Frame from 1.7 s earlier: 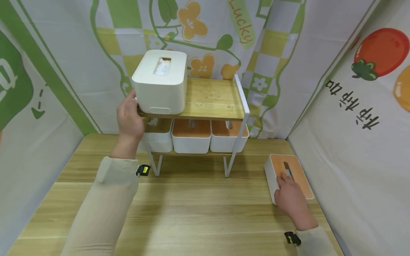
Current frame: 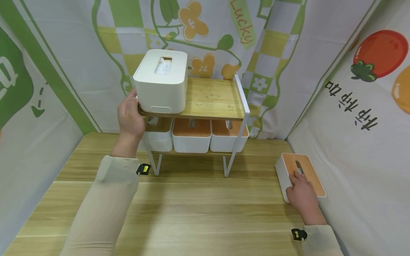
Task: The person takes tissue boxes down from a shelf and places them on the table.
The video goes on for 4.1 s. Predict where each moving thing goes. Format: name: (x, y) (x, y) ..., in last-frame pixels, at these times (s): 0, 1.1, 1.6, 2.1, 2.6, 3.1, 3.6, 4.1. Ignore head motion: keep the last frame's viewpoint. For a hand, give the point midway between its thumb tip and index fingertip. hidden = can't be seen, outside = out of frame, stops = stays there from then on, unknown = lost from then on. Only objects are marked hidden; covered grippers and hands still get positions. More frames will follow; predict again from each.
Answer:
right hand: (283, 179) (284, 180) (284, 181) (284, 180) (281, 168) (267, 144) (243, 124) (213, 110)

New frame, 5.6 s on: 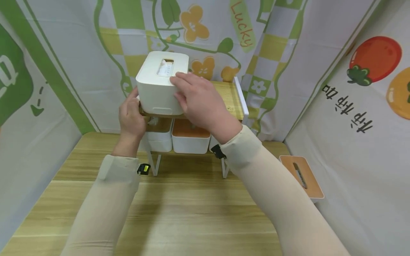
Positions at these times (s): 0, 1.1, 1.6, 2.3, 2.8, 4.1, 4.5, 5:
all-white tissue box: (163, 82) (184, 85) (189, 89) (198, 92) (199, 94) stops
right hand: (169, 89) (178, 92) (180, 96) (186, 98) (188, 101) (233, 95) (224, 111) (211, 109)

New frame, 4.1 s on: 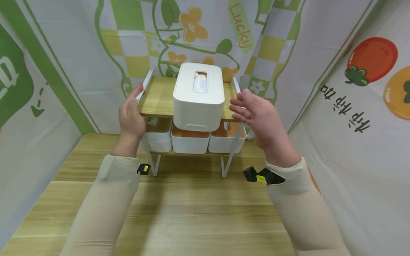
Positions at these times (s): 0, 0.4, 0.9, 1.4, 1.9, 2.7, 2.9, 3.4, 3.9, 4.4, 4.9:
all-white tissue box: (199, 95) (199, 95) (197, 95) (196, 99) (197, 101) (205, 99) (205, 99) (213, 107) (217, 133) (220, 159) (222, 180)
right hand: (232, 95) (223, 111) (210, 109) (209, 111) (209, 107) (215, 105) (216, 105) (223, 116) (229, 149) (231, 174) (232, 189)

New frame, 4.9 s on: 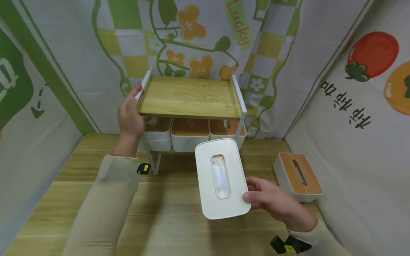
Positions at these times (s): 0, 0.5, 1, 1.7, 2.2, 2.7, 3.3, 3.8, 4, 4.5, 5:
all-white tissue box: (222, 178) (225, 194) (235, 200) (247, 196) (255, 188) (261, 181) (263, 178) (267, 175) (268, 175) (268, 175) (258, 191)
right hand: (232, 187) (234, 201) (242, 207) (252, 204) (260, 195) (266, 185) (254, 189) (262, 187) (263, 187) (265, 185) (262, 135)

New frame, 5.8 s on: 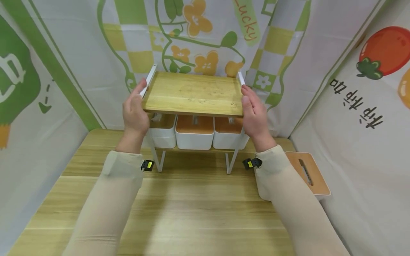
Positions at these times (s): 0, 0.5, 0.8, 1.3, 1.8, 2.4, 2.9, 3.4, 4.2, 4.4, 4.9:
wooden-lid tissue box with protruding tissue: (195, 132) (195, 132) (195, 132) (195, 132) (195, 132) (195, 136) (195, 139) stops
left hand: (137, 87) (136, 88) (132, 94) (182, 138) (198, 136) (201, 141) (202, 142) unknown

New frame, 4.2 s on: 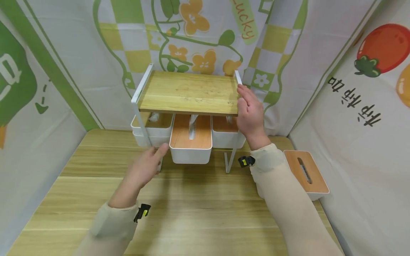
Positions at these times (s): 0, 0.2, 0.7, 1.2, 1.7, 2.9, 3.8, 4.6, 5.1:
wooden-lid tissue box with protruding tissue: (191, 139) (191, 139) (192, 140) (192, 141) (191, 143) (190, 160) (200, 183) (217, 194) (227, 195)
left hand: (162, 147) (163, 145) (170, 144) (172, 142) (173, 146) (171, 171) (180, 190) (200, 200) (209, 201)

